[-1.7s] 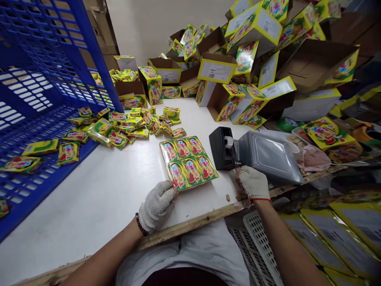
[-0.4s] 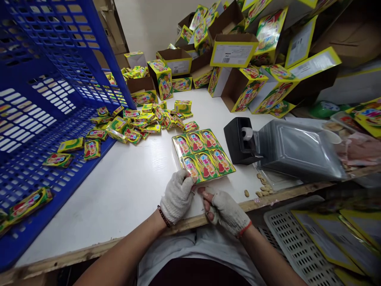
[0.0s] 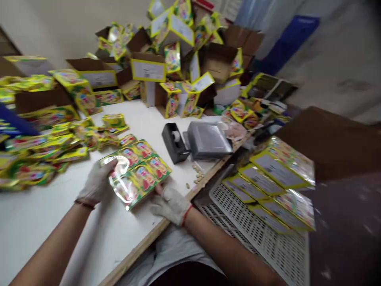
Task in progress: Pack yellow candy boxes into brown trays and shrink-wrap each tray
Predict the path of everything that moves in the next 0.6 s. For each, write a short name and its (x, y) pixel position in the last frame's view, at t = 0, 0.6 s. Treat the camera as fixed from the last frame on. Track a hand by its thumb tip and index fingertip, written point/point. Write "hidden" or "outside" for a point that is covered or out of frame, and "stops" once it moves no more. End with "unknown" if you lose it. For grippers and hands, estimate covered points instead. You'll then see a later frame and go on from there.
wrapped tray of candy boxes: (137, 171) (200, 165)
right hand: (154, 187)/(152, 183) (240, 196)/(218, 178)

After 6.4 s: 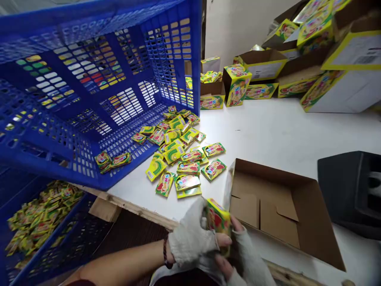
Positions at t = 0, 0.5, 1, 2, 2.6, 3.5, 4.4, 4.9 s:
stack of yellow candy boxes: (218, 225) (212, 220) (214, 218) (205, 212) (192, 215) (194, 199) (189, 209) (257, 208)
left hand: (225, 234)/(213, 214) (183, 188)/(180, 173) (201, 237)/(197, 205) (183, 199)/(187, 203) (181, 199)/(185, 197) (188, 188)/(190, 184) (175, 184)/(184, 183) unknown
right hand: (227, 252)/(228, 222) (220, 230)/(212, 225) (210, 213)/(212, 206) (203, 207)/(208, 197) (208, 226)/(189, 205) (191, 203)/(199, 178) (187, 226)/(188, 194) (261, 199)/(253, 201)

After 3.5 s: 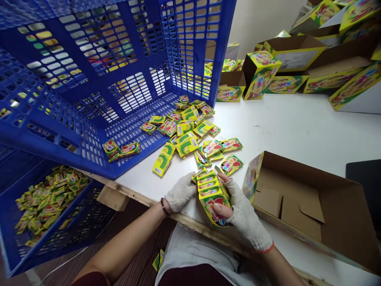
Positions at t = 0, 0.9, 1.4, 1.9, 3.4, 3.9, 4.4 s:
open brown cardboard tray: (304, 205) (304, 205) (303, 213) (302, 222) (299, 218) stops
stack of yellow candy boxes: (212, 195) (205, 206) (293, 213) (271, 223) (283, 234) (289, 233) (276, 224)
left hand: (206, 184)/(205, 179) (193, 179)/(198, 178) unknown
right hand: (212, 200)/(216, 174) (203, 223)/(204, 190) (298, 203)/(281, 204) (267, 214)/(264, 219) unknown

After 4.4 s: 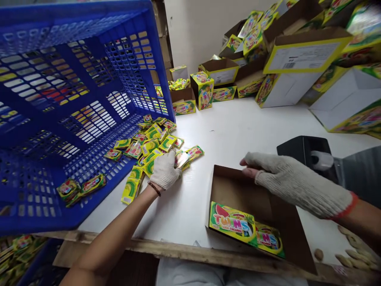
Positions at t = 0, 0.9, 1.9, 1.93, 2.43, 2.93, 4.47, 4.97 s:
stack of yellow candy boxes: hidden (215, 139) (199, 143) (198, 145) (203, 158) (199, 160) (207, 139) (232, 192)
left hand: (178, 166)/(175, 153) (195, 157)/(193, 149) (188, 131)/(198, 146) (190, 133)/(198, 147) (170, 171)/(173, 167) (191, 143)/(193, 142) unknown
right hand: (242, 169)/(241, 171) (211, 134)/(214, 133) (201, 150)/(197, 140) (199, 151)/(195, 141) (208, 161)/(196, 145) (208, 163)/(194, 157) (208, 151)/(207, 132) (235, 197)/(223, 197)

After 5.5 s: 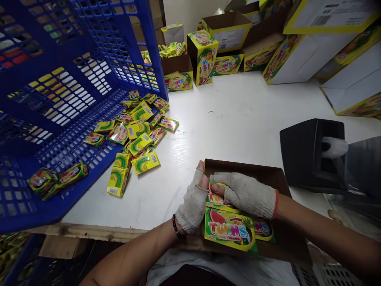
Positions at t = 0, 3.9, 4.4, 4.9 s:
open brown cardboard tray: (250, 208) (228, 189) stops
stack of yellow candy boxes: hidden (160, 164) (158, 180) (156, 163)
left hand: (206, 174)/(201, 160) (122, 181)/(129, 168) (125, 177)/(115, 163) (138, 161)/(139, 162)
right hand: (207, 185)/(221, 195) (156, 160)/(162, 162) (155, 181)/(156, 165) (149, 167)/(149, 158)

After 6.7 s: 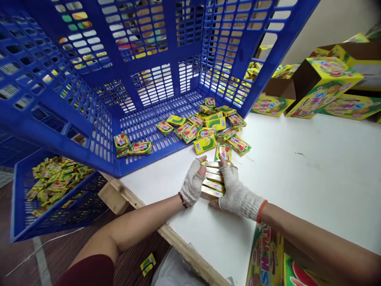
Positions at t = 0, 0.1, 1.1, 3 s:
open brown cardboard tray: (292, 262) (292, 262) outside outside
stack of yellow candy boxes: (213, 180) (213, 180) outside (301, 247)
right hand: (210, 204)/(216, 160) (211, 200)/(215, 160) outside/(358, 265) (320, 254)/(300, 247)

